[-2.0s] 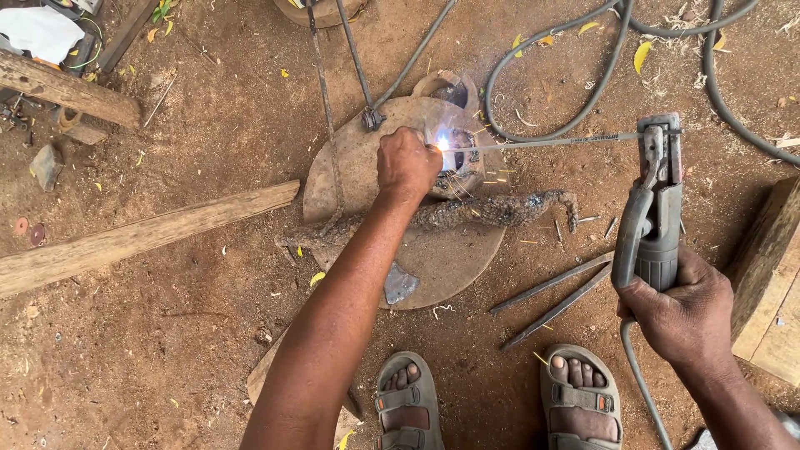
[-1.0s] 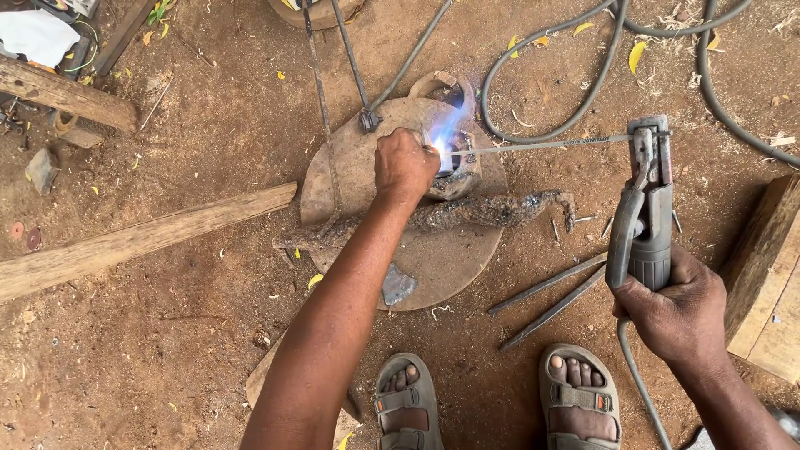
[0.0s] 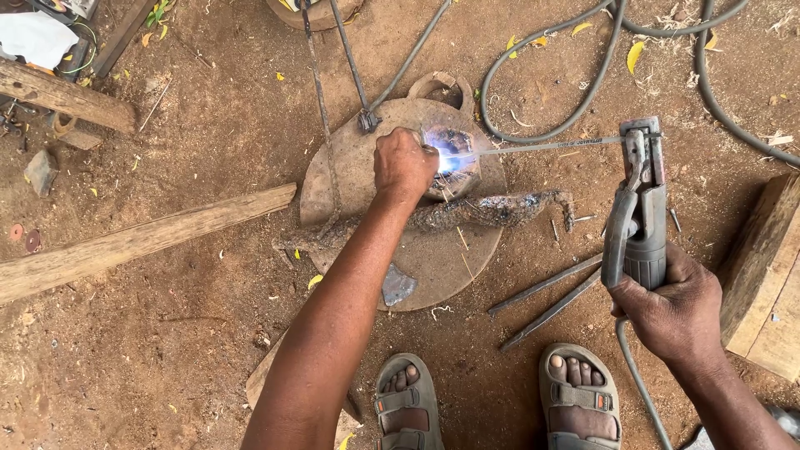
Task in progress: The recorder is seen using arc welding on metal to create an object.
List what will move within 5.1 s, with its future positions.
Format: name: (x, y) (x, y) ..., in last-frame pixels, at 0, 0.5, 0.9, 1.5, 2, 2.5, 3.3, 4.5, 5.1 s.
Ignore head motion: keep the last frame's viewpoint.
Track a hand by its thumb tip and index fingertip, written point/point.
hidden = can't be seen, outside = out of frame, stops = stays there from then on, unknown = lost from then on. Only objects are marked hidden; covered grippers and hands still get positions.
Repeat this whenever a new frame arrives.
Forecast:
electrode holder with welding rod: (642, 215) (641, 216) (643, 218) outside outside outside outside outside outside
steel axe head with pipe socket: (444, 162) (444, 164) (447, 164) (453, 159) (444, 160) (517, 265) (583, 316) (618, 350) (700, 361)
left hand: (428, 153)/(421, 159) (428, 152)/(419, 152) (435, 153)/(421, 155) (441, 147)/(423, 145) (425, 158)/(422, 157) (492, 270)/(494, 262) (561, 321)/(561, 318) (593, 351)/(593, 349) (670, 362)/(671, 362)
right hand: (608, 275)/(623, 261) (605, 274)/(622, 259) (607, 277)/(625, 260) outside outside outside outside outside outside

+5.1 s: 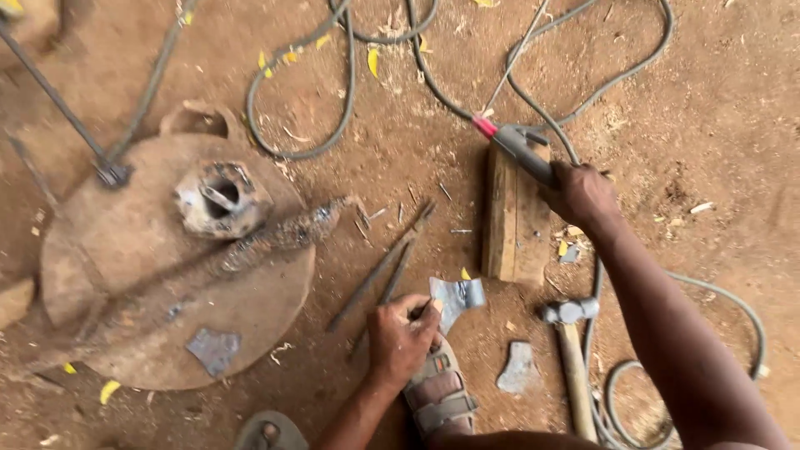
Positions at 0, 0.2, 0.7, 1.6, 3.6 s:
electrode holder with welding rod: (521, 153) (523, 153) (523, 154) (488, 155) (477, 140)
steel axe head with pipe socket: (454, 297) (479, 281) (527, 258) (521, 268) (525, 227)
left hand: (435, 309)/(437, 308) (463, 290)/(465, 293) (517, 289)/(519, 296) outside (178, 446)/(180, 441)
right hand: (541, 194)/(552, 186) (539, 191)/(555, 188) (535, 191)/(555, 186) (507, 177)/(524, 161) (519, 266)/(539, 268)

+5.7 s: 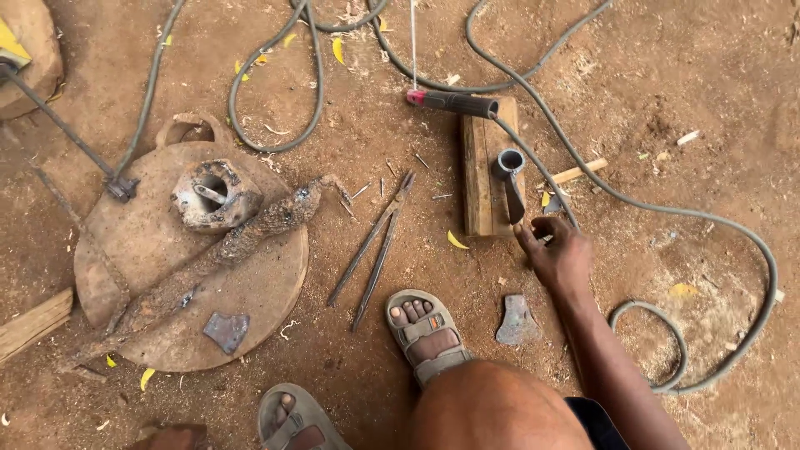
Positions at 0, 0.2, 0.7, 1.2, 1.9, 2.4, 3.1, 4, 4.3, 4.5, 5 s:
steel axe head with pipe socket: (511, 183) (525, 183) (472, 222) (475, 199) (251, 302) (241, 316) (245, 309) (246, 316) (249, 317) (259, 299) (277, 285)
long metal tongs: (379, 234) (379, 234) (376, 227) (408, 242) (248, 441) (258, 438) (241, 438) (184, 358) (190, 354) (175, 395) outside
left hand: outside/(211, 437) (215, 429)/(217, 413) (370, 269)/(359, 256) (424, 280)/(416, 275) outside outside/(313, 448) outside/(296, 434) (254, 355)/(241, 346) (260, 360)/(247, 351) (252, 412)/(241, 397) outside
right hand: (523, 229)/(533, 227) (527, 210)/(530, 215) (505, 242)/(502, 250) (511, 221)/(509, 230) (279, 305)/(276, 313) (267, 315)/(268, 328) (273, 309)/(268, 324) (245, 306)/(236, 296) (239, 315)/(223, 313) (261, 278)/(256, 279) (272, 261)/(269, 268)

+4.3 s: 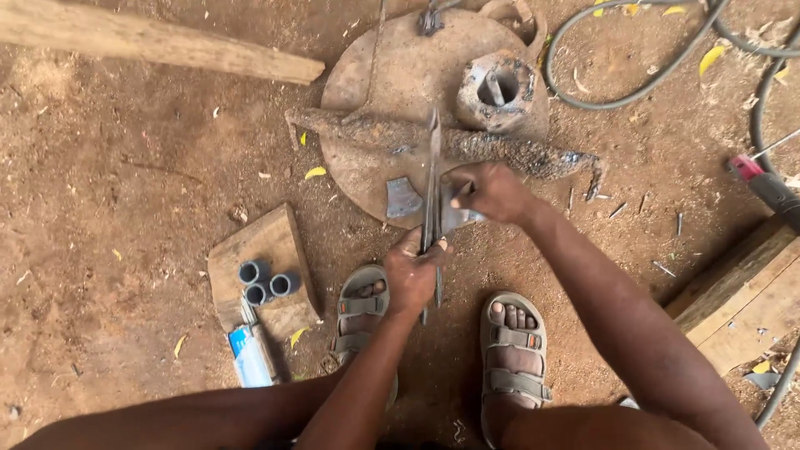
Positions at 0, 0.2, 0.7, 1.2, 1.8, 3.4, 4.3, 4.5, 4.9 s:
electrode holder with welding rod: (770, 189) (770, 189) (770, 189) (770, 189) (770, 189) outside outside outside outside
steel axe head with pipe socket: (458, 207) (475, 203) (497, 206) (497, 202) (499, 200) (505, 39) (560, 65) (563, 69) (552, 85)
long metal tongs: (432, 200) (412, 218) (415, 290) (435, 284) (457, 275) (475, 131) (532, 159) (535, 165) (535, 187)
left hand: (441, 243)/(440, 229) (415, 271)/(414, 254) (385, 337)/(397, 319) (397, 333)/(409, 315) (430, 322)/(437, 313) (514, 194)/(506, 195) (563, 204)/(560, 206) (561, 213)/(556, 219) (573, 219)/(562, 227)
right hand: (455, 200)/(444, 188) (493, 189)/(487, 187) (511, 185)/(505, 189) (515, 184)/(511, 186) (519, 181)/(513, 182) outside outside outside outside

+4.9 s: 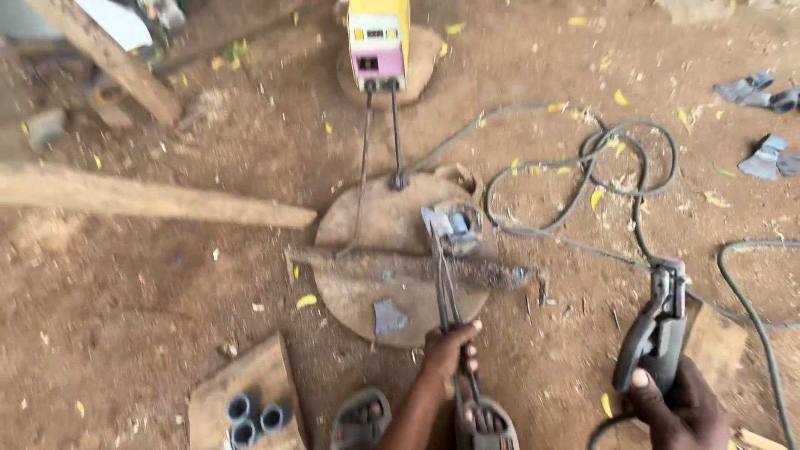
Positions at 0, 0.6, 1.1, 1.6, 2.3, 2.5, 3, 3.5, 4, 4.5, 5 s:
electrode holder with welding rod: (662, 337) (600, 277) (573, 269) (564, 267) (555, 261) (556, 262) (556, 257) (555, 258) (551, 260) stops
steel axe head with pipe socket: (446, 222) (444, 201) stops
long metal tongs: (448, 297) (442, 271) stops
left hand: (480, 320)/(473, 328) (472, 303)/(468, 306) (468, 305)/(466, 310) (471, 305)/(467, 309) (472, 306)/(470, 310) (470, 304)/(468, 309) stops
right hand: (639, 370)/(644, 357) (556, 330)/(595, 313) (558, 300)/(583, 302) (547, 298)/(575, 295) (545, 295)/(570, 290) (546, 296)/(569, 290) (546, 295)/(569, 288) (543, 293)/(567, 288) (543, 294)/(565, 289) (543, 296)/(564, 290) (543, 297)/(562, 295)

